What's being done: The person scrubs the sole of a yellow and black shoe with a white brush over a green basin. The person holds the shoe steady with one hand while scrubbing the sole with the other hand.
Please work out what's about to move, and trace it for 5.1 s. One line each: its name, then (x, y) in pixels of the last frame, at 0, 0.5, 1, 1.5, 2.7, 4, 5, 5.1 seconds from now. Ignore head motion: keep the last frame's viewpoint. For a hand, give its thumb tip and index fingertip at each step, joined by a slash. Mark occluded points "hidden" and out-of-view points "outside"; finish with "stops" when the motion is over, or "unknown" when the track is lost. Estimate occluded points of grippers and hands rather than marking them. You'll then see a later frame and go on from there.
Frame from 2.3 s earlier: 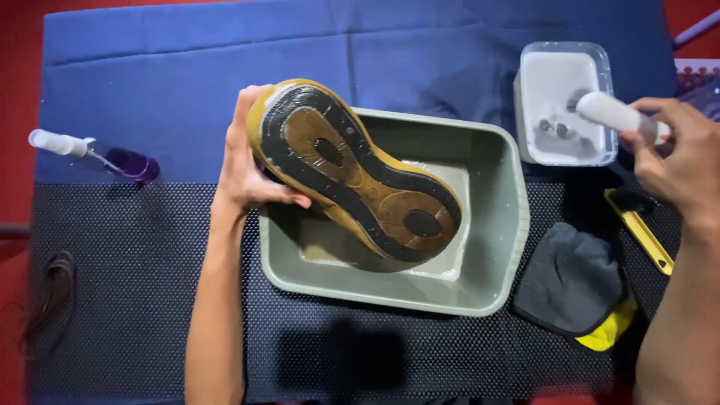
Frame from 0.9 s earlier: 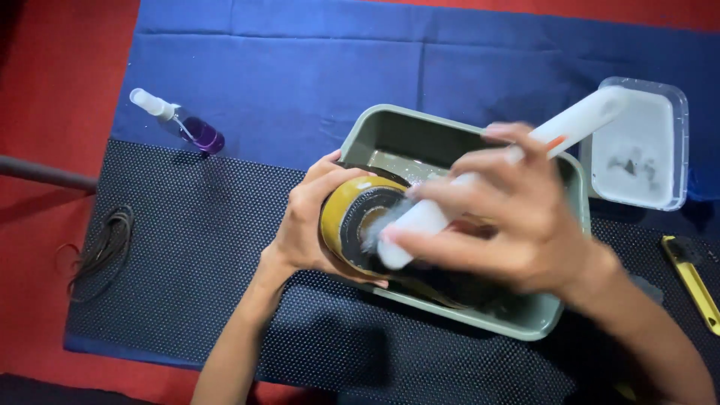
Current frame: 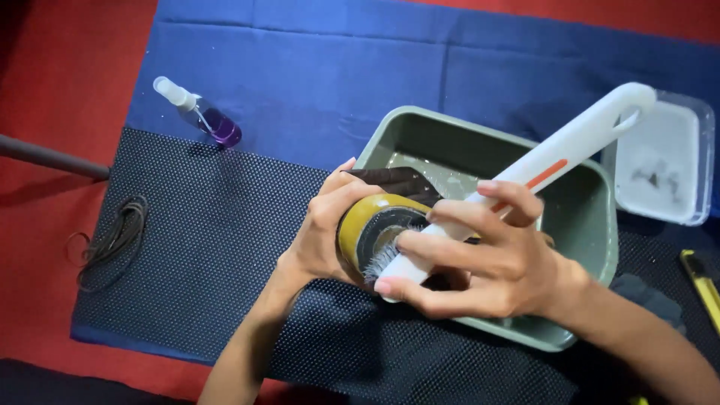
yellow and black shoe: (388, 223) (381, 218) (370, 213) (376, 217) (409, 238) (401, 253) (395, 272) (364, 211)
white brush with orange stripe: (520, 182) (517, 166) (508, 144) (520, 148) (564, 146) (516, 112) (484, 109) (478, 129)
left hand: (390, 279)/(384, 199) (385, 269)/(387, 200) (381, 254)/(382, 197) (386, 269)/(384, 196) (398, 278)/(386, 193) (394, 283)/(385, 195) (387, 276)/(380, 196) (379, 241)/(384, 196)
right hand: (403, 272)/(388, 288) (372, 270)/(385, 288) (351, 265)/(381, 264) (382, 257)/(400, 264) (465, 210)/(462, 235) (405, 200)/(412, 217) (375, 209)/(378, 235) (357, 246)/(365, 247)

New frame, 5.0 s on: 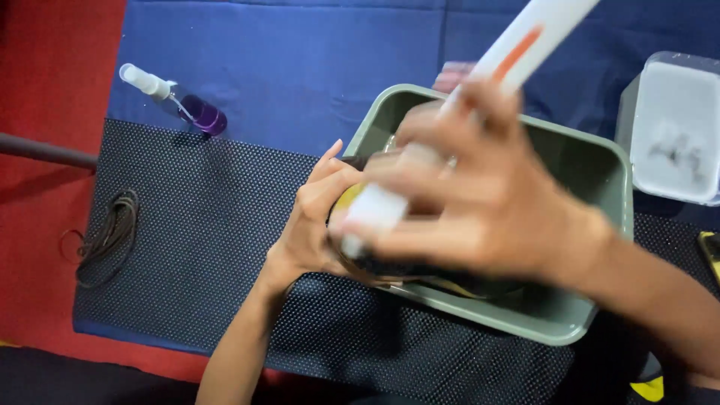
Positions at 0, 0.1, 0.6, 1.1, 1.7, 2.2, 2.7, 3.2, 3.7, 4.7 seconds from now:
yellow and black shoe: (388, 268) (352, 204) (344, 209) (345, 207) (373, 246) (370, 210) (384, 216) (394, 225) (395, 221) (403, 222)
white brush with orange stripe: (478, 88) (471, 112) (423, 116) (398, 122) (475, 82) (500, 122) (528, 144) (534, 176) (540, 173) (550, 149)
left hand: (379, 273)/(370, 186) (368, 236)/(375, 186) (357, 198)/(377, 181) (369, 206)/(374, 196) (391, 278)/(373, 179) (383, 279)/(375, 180) (384, 277)/(374, 181) (381, 277)/(372, 182) (382, 278)/(374, 183) (392, 278)/(376, 186)
right hand: (357, 207)/(361, 236) (338, 248)/(345, 252) (335, 230)/(320, 251) (334, 241)/(313, 266) (371, 191)/(364, 225) (373, 254)/(395, 265) (391, 284)/(415, 297) (384, 304)/(416, 305) (383, 297)/(406, 301) (427, 260)/(438, 270)

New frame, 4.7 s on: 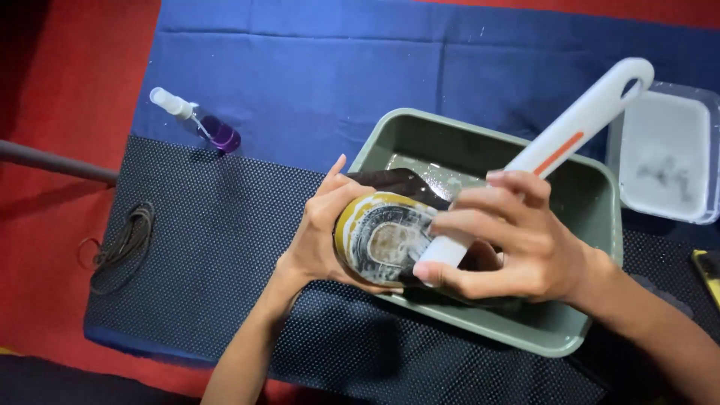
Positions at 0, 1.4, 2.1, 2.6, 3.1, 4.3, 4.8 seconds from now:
yellow and black shoe: (403, 231) (392, 261) (392, 255) (393, 260) (350, 216) (403, 228) (407, 229)
white brush with orange stripe: (534, 163) (463, 104) (436, 96) (410, 98) (421, 151) (518, 218) (524, 215)
left hand: (392, 283)/(378, 197) (392, 285)/(375, 200) (393, 281)/(379, 208) (394, 281)/(380, 186) (368, 234)/(379, 194) (381, 277)/(376, 196) (385, 278)/(376, 195)
right hand: (424, 264)/(434, 273) (385, 202)/(340, 216) (373, 195)/(329, 203) (360, 197)/(322, 211) (361, 266)/(333, 270) (406, 306)/(368, 301) (406, 310)/(384, 307)

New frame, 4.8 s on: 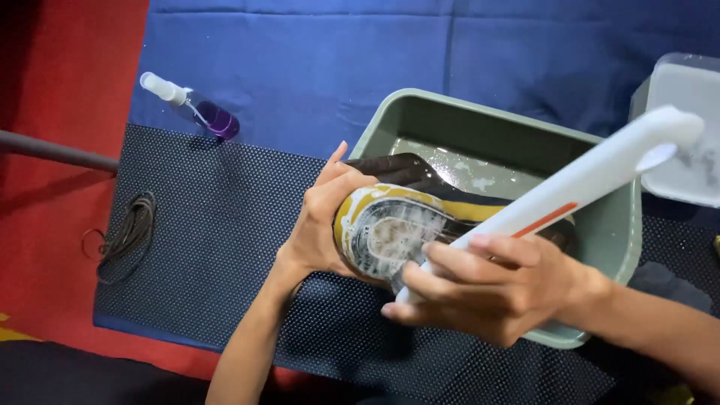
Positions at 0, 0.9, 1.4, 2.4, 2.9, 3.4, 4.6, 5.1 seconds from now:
yellow and black shoe: (411, 223) (418, 231) (419, 232) (410, 234) (397, 248) (392, 258) (355, 208) (380, 256)
white brush with orange stripe: (534, 208) (579, 115) (571, 114) (542, 103) (507, 94) (441, 86) (467, 108) (472, 98)
right hand: (409, 308)/(386, 305) (462, 200)/(440, 211) (456, 195)/(439, 205) (435, 189)/(408, 201) (409, 189)/(366, 203) (366, 193)/(369, 202) (367, 251)/(381, 244) (374, 230)/(389, 234)

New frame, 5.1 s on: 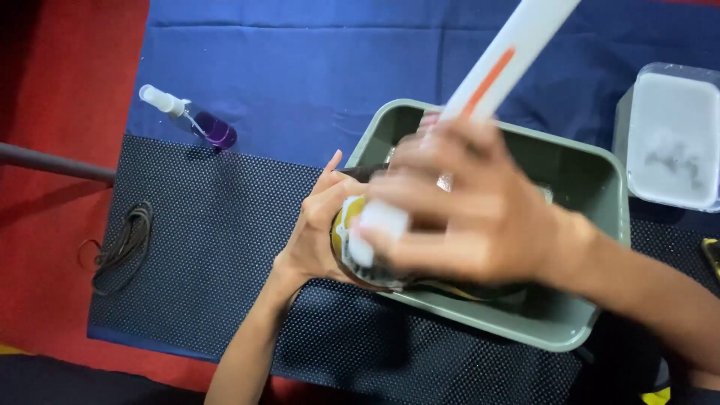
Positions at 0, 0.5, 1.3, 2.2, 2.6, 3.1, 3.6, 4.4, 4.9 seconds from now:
yellow and black shoe: (377, 261) (387, 254) (404, 231) (413, 233) (414, 231) (416, 228) (416, 227) (422, 228) (405, 224)
white brush with orange stripe: (464, 107) (499, 106) (546, 139) (545, 180) (574, 152) (560, 181) (552, 185) (541, 209) (528, 181)
right hand: (370, 236)/(385, 239) (394, 207)/(414, 221) (450, 238)/(464, 248) (452, 291)/(478, 288) (462, 252)/(473, 254) (441, 287)/(467, 279) (436, 290)/(460, 287) (424, 304)/(461, 305) (410, 291)/(421, 289)

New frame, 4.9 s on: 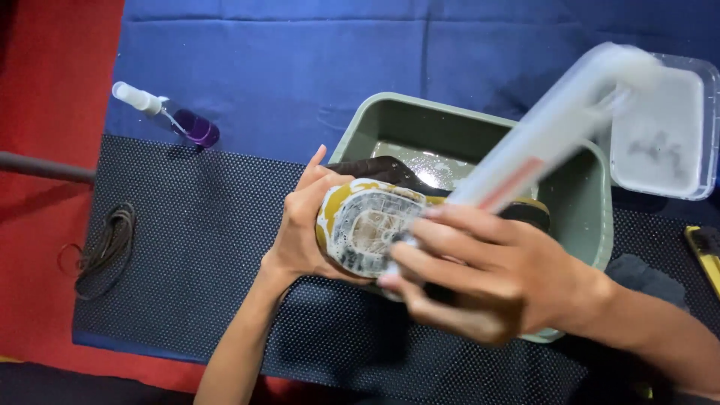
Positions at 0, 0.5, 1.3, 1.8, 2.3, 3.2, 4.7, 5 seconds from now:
yellow and black shoe: (388, 220) (346, 204) (375, 255) (342, 209) (362, 216) (395, 227) (412, 231) (405, 230)
white brush with orange stripe: (506, 174) (456, 145) (423, 97) (439, 123) (477, 145) (532, 127) (536, 116) (530, 136)
left hand: (371, 276)/(355, 186) (355, 240)/(358, 191) (377, 277)/(357, 184) (363, 259)/(357, 187) (366, 268)/(357, 192) (374, 278)/(357, 189) stops
right hand: (390, 288)/(401, 286) (327, 279)/(348, 261) (355, 210)/(337, 220) (360, 249)/(363, 252) (356, 285)/(387, 283) (444, 227)/(450, 225) (508, 205)/(459, 194) (485, 242)/(461, 230)

